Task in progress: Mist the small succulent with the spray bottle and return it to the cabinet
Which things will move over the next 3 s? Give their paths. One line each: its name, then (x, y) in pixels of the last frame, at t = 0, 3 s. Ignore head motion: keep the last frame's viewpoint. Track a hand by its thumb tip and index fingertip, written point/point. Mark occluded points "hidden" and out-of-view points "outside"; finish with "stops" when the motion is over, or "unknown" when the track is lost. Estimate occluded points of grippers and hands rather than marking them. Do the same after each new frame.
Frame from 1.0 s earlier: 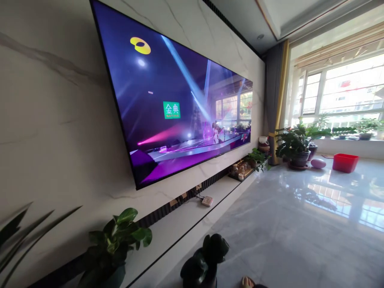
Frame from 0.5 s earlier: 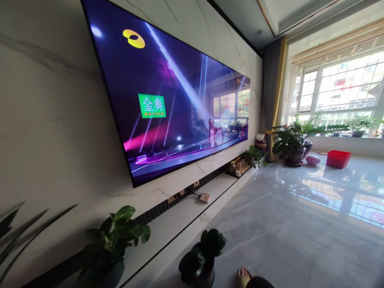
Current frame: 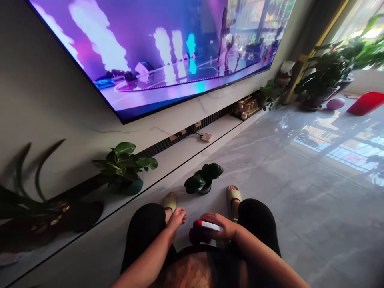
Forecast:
spray bottle with white and red nozzle: (205, 229) (190, 219)
left hand: (189, 208)/(185, 209) (188, 231)/(200, 210)
right hand: (204, 236)/(201, 230) (186, 211)/(190, 214)

